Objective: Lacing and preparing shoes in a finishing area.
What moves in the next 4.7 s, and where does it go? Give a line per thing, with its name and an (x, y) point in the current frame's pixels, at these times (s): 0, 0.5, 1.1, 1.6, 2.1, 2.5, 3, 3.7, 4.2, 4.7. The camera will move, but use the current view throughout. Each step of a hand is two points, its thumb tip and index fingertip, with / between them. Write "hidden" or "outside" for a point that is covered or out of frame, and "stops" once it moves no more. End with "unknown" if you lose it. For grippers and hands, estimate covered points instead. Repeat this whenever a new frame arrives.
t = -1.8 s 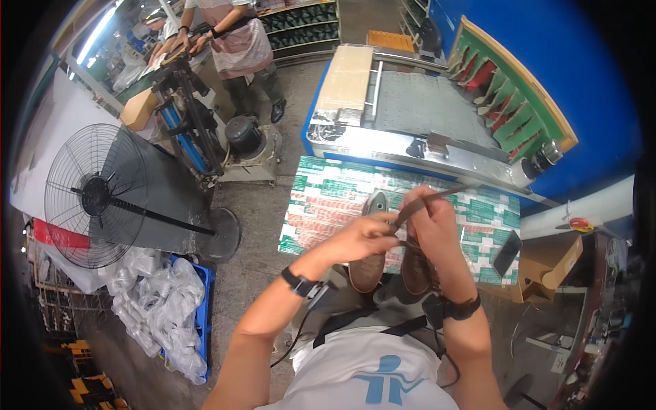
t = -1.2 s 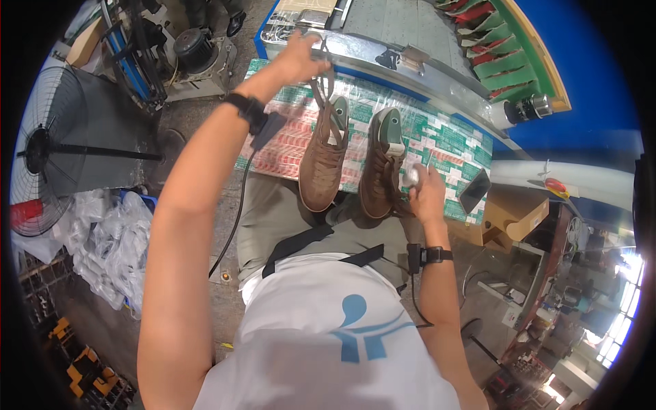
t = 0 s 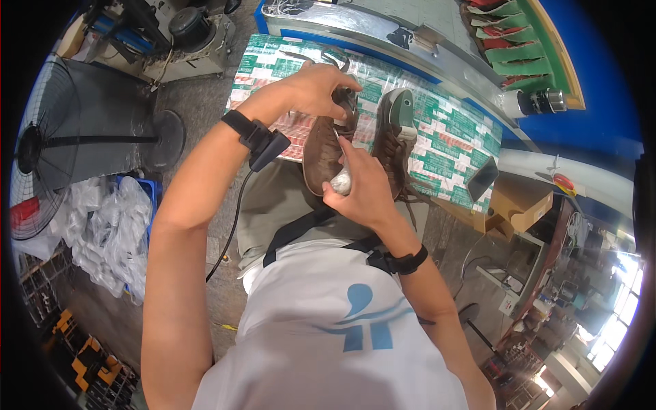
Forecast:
brown suede sneaker: (328, 143) (334, 138) (337, 140) (336, 140) (338, 140) (339, 138) (344, 116) stops
brown suede sneaker: (393, 141) (393, 141) (393, 141) (393, 141) (393, 141) (393, 141) (406, 151) (402, 157) (401, 141) (413, 153)
white-handled lacing hook: (341, 178) (306, 221) (374, 221) (360, 195) (375, 219) (364, 210) (431, 170) (444, 176) (453, 181) hidden
left hand: (336, 116)/(357, 90) (336, 116)/(358, 90) (337, 118)/(359, 88) (334, 118)/(360, 90) (333, 118)/(357, 89) (338, 117)/(357, 90) (385, 150)/(395, 136) (388, 158)/(397, 148) (391, 153)/(396, 141) (418, 140)/(424, 140)
right hand: (329, 185)/(346, 139) (299, 227)/(294, 182) (356, 229)/(370, 182) (340, 200)/(361, 158) (355, 223)/(371, 183) (343, 213)/(364, 172) (420, 168)/(445, 148) (407, 157)/(415, 155) (420, 144)/(426, 140) (490, 126)/(482, 119)

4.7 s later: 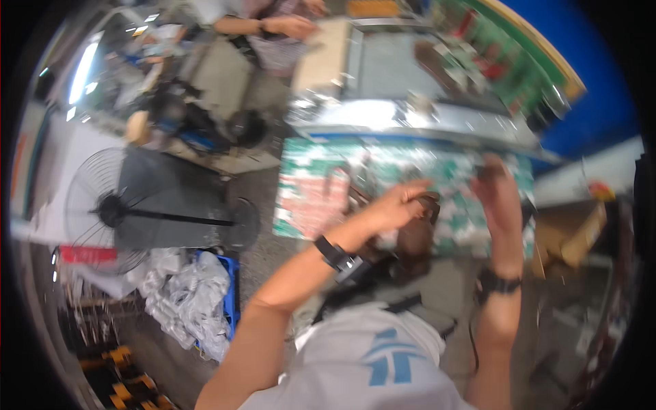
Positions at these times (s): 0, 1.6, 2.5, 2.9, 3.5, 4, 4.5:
brown suede sneaker: (356, 205) (356, 205) (356, 205) (356, 205) (356, 205) (363, 204) (303, 140)
brown suede sneaker: (417, 220) (413, 220) (412, 222) (413, 221) (413, 218) (419, 211) (343, 106)
white-handled lacing hook: hidden (382, 291) (438, 283) (435, 256) (451, 275) (476, 235) (476, 235)
left hand: (427, 207)/(434, 204) (403, 201)/(420, 175) (409, 202)/(418, 176) (408, 202)/(418, 176) (410, 202)/(416, 174) (377, 237)/(346, 205) (322, 148)/(303, 135)
right hand: (487, 169)/(481, 165) (382, 296)/(371, 268) (435, 287)/(434, 254) (432, 257)/(434, 227) (450, 274)/(458, 239) (397, 246)/(415, 221) (345, 123)/(349, 103)

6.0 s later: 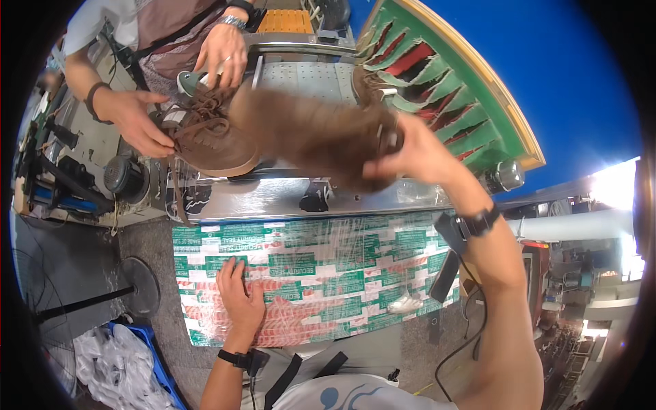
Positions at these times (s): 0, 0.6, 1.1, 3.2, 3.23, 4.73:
brown suede sneaker: (318, 136) (346, 284) stops
brown suede sneaker: (369, 87) (374, 102) (381, 119) (285, 333) stops
left hand: (254, 285)/(241, 263) (253, 284)/(241, 262) (250, 280)/(237, 259) (265, 337)/(262, 330) (260, 340)/(259, 333) (288, 330)/(293, 323)
right hand: (363, 170)/(357, 130) (370, 115)/(389, 96) (406, 132)/(394, 124) outside outside (307, 331)/(302, 324)

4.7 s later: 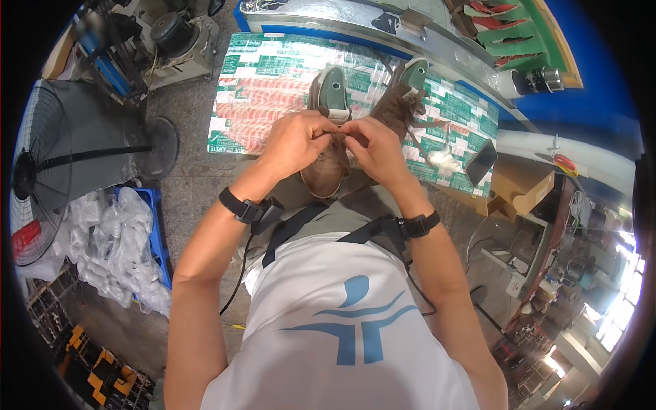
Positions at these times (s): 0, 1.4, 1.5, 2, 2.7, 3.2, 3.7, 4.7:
white-handled lacing hook: (444, 160) hidden hidden (437, 159) (342, 174) (285, 232) (364, 212) (442, 158)
left hand: (326, 137)/(334, 129) (368, 138)/(368, 141) (386, 125)/(382, 127) (359, 12)/(353, 17) (332, 111)/(351, 80) (325, 115)/(348, 82) (332, 121)/(349, 86) (385, 110)/(387, 95)
right hand: (347, 140)/(344, 130) (397, 46)/(379, 48) (454, 31)/(431, 20) (432, 165)/(438, 147) (328, 184)/(340, 146) (281, 236)/(269, 194) (352, 215)/(367, 170) (430, 151)/(434, 136)

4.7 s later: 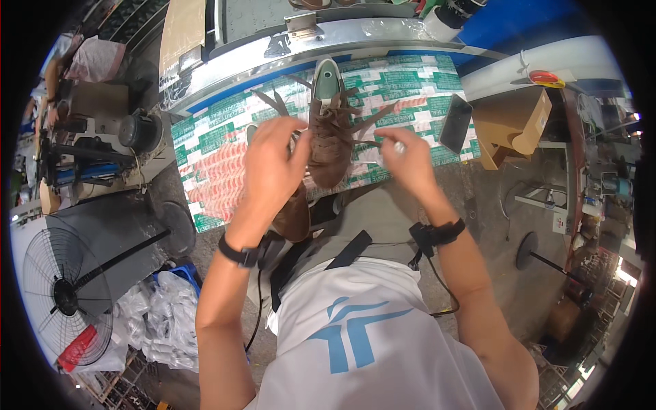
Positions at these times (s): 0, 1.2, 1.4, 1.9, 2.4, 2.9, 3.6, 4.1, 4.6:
white-handled lacing hook: (398, 147) (426, 119) (426, 119) (422, 118) (418, 117) (423, 143) (400, 203) (352, 185) (321, 160)
left hand: (306, 138)/(299, 123) (321, 136)/(320, 128) (313, 141)/(308, 126) (301, 105)/(303, 109) (297, 51)/(311, 57) (222, 22)/(218, 21) (364, 182)/(366, 183) (338, 143)/(341, 148) (317, 107)/(323, 85)
right hand: (382, 146)/(381, 127) (347, 125)/(348, 112) (331, 125)/(335, 113) (413, 71)/(401, 66) (408, 149)/(404, 115) (418, 151)/(421, 131) (408, 180)/(375, 187) (360, 184)/(346, 152) (325, 164)/(327, 121)

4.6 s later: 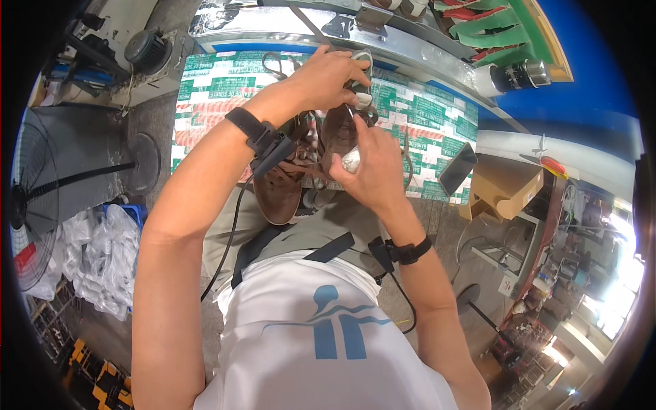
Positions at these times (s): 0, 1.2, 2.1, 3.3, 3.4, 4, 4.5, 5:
white-handled lacing hook: (352, 158) (378, 200) (404, 187) (404, 168) (401, 167) (415, 196) (392, 175) (400, 186)
brown suede sneaker: (344, 118) (352, 118) (354, 121) (355, 126) stops
left hand: (350, 100)/(365, 83) (363, 32)/(352, 29) (352, 91)/(366, 64) (348, 102)/(359, 70) stops
right hand: (336, 159)/(358, 120) (339, 198)/(367, 154) (374, 186)/(391, 157) (365, 165)/(382, 130) (366, 163)/(382, 131) (382, 200)/(390, 167) (358, 169)/(374, 134) (363, 182)/(381, 146)

